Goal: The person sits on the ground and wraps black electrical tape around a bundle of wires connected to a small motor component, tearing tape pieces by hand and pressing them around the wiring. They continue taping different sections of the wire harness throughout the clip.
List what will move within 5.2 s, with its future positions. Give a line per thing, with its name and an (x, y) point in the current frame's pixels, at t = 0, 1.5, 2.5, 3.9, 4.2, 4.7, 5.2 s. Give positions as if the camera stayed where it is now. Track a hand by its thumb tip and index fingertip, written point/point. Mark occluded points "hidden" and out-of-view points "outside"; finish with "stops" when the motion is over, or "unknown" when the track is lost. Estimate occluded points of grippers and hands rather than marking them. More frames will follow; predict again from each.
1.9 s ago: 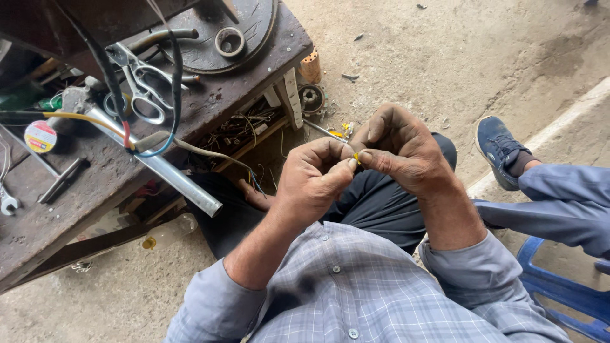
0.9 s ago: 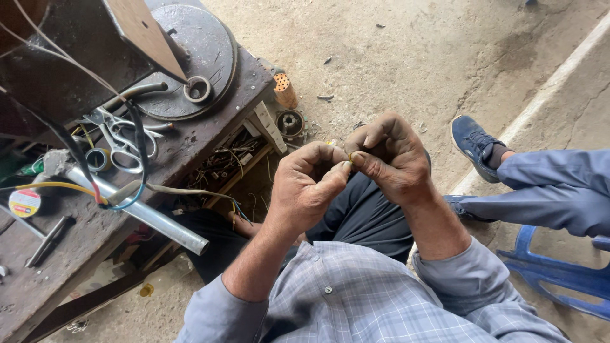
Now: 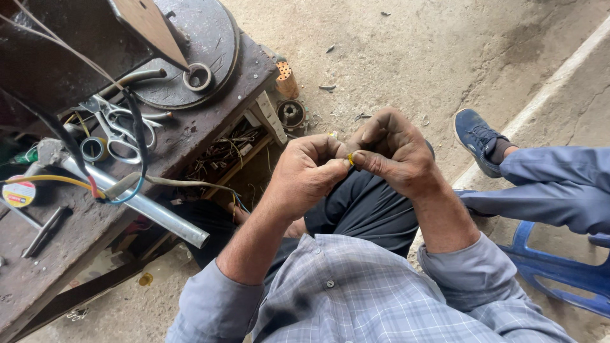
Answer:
small black electrical tape roll: (350, 159) (336, 165) (337, 165) (330, 149) (336, 148) (332, 151) (328, 164)
yellow tape wrapper strip: (351, 158) hidden (338, 167) (336, 151) (343, 147) (334, 154) (333, 161)
left hand: (346, 166)/(351, 163) (338, 168)/(328, 164) (330, 167)/(326, 170) (320, 149)/(325, 149) (322, 148)/(335, 145) (327, 160)/(331, 155) (318, 164)/(323, 161)
right hand: (362, 158)/(370, 139) (348, 168)/(342, 163) (349, 169)/(341, 164) (352, 159)/(353, 153) (362, 153)/(362, 148) (350, 163)/(349, 159) (351, 164)/(351, 159)

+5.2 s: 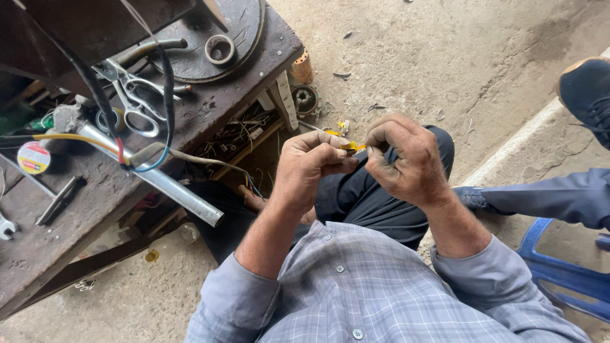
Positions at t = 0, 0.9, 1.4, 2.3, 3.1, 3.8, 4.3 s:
small black electrical tape roll: (349, 150) (355, 156) (359, 160) (362, 159) (346, 148) (334, 150) (344, 143)
yellow tape wrapper strip: (355, 147) (355, 148) (359, 150) (368, 154) (363, 150) (410, 124) (404, 104)
left hand: (338, 149)/(344, 147) (350, 152)/(353, 151) (353, 158)/(355, 159) (352, 156)/(357, 158) (341, 156)/(345, 154) (311, 155)/(312, 149) (317, 143)/(321, 140)
right hand: (374, 150)/(375, 145) (358, 157)/(358, 141) (360, 158)/(362, 149) (378, 152)/(368, 151) (374, 149)/(374, 147) (435, 112)/(433, 111) (389, 158)/(339, 146)

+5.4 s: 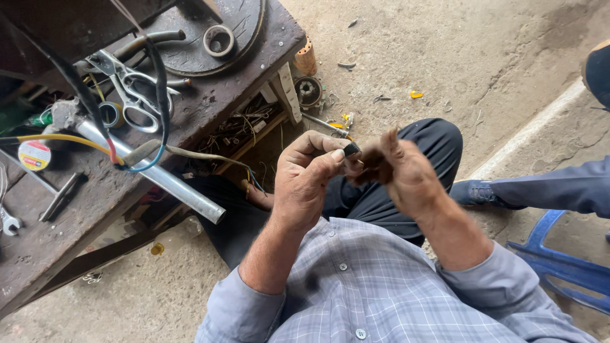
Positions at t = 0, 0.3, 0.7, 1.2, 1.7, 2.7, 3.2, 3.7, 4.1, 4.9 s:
small black electrical tape roll: (351, 150) (365, 168) (354, 178) (367, 153) (366, 165) (366, 167) (364, 171) (363, 168) (367, 165) (358, 180)
left hand: (337, 153)/(339, 151) (349, 167)/(349, 166) (343, 173)/(346, 176) (336, 156)/(332, 146) (360, 179)/(356, 162) (353, 182)/(351, 166) (358, 188)/(353, 171) (350, 176)/(347, 163) (356, 184)/(353, 168) (348, 182)/(345, 173)
right hand: (393, 137)/(354, 165) (396, 147)/(377, 101) (363, 198)/(363, 185) (371, 167)/(364, 159) (367, 183)/(361, 171) (364, 184)/(362, 173) (363, 191)/(365, 184) (365, 183)/(361, 177) (369, 182)/(366, 175) (358, 196)/(361, 188)

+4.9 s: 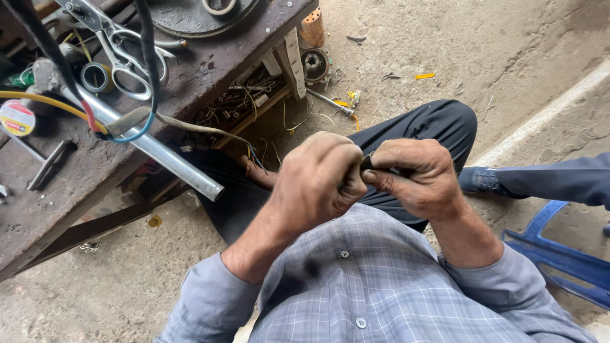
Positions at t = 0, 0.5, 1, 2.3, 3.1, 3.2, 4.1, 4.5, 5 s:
small black electrical tape roll: (367, 163) (373, 157) (366, 154) (365, 163) (302, 137) (301, 141) outside (122, 131) (128, 144)
wire harness with yellow, red and blue leads: (91, 121) (91, 121) (91, 121) (91, 121) (91, 121) (89, 131) (103, 207) (125, 198) (128, 181)
left hand: (357, 164)/(355, 155) (313, 150)/(313, 109) (366, 169)/(360, 150) (355, 163)/(362, 164) (214, 184)/(220, 153) (13, 160)/(68, 123) (19, 241)/(37, 170) (29, 225)/(11, 115) (86, 210)/(96, 161)
right hand: (365, 179)/(370, 171) (378, 176)/(375, 157) (369, 172)/(366, 154) (368, 182)/(364, 129) (317, 157)/(301, 144) (323, 163)/(300, 149) (67, 116)/(34, 111) (151, 138)/(139, 126) (145, 147)/(146, 144)

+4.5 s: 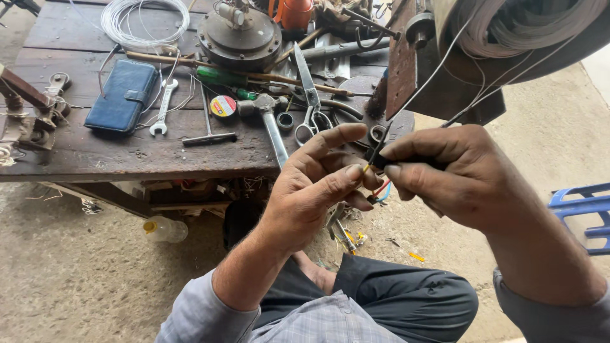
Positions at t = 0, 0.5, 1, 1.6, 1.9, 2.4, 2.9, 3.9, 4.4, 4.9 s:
small black electrical tape roll: (382, 160) (382, 166) (404, 220) (385, 169) (375, 143) hidden hidden hidden (374, 159) (368, 128)
wire harness with yellow, red and blue leads: (374, 186) (375, 180) (378, 155) (368, 163) (362, 167) (372, 186) (372, 166) (383, 162) (362, 156) (350, 156)
left hand: (350, 168)/(362, 128) (364, 179)/(369, 163) (367, 166)/(364, 152) (372, 172)/(361, 164) (380, 154)/(361, 150) (382, 175)/(390, 164) (355, 156)/(373, 147) (376, 160)/(382, 148) (353, 148)/(366, 132) (368, 147)/(368, 125)
right hand: (403, 171)/(388, 163) (398, 172)/(387, 171) (413, 237)/(408, 219) (352, 138)/(380, 146) (362, 116)/(383, 116) (380, 146)/(363, 93) (367, 164)/(366, 119) (399, 147)/(352, 77) (383, 171)/(380, 152) (368, 120)/(360, 78)

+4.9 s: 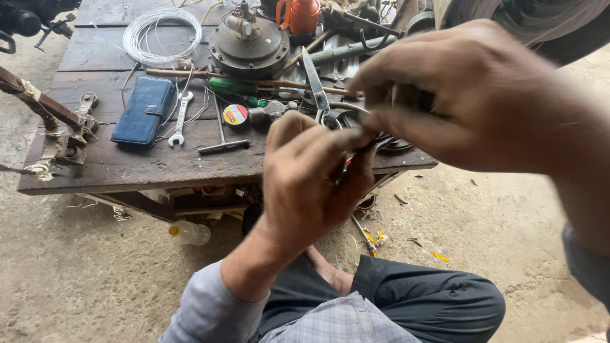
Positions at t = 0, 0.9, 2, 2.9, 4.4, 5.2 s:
small black electrical tape roll: (364, 135) (357, 90) hidden hidden hidden (375, 88)
wire harness with yellow, red and blue leads: (351, 162) (382, 134) (384, 148) (383, 148) (382, 134) (379, 145)
left hand: (368, 152)/(366, 131) (368, 145)/(374, 115) (377, 151)/(379, 132) (376, 137)/(374, 123) (375, 129)/(375, 101) (370, 111)/(382, 81)
right hand: (366, 126)/(355, 84) (379, 93)/(369, 71) (390, 124)/(347, 67) (416, 132)/(375, 74) (372, 85)/(369, 69) (378, 75)/(382, 59)

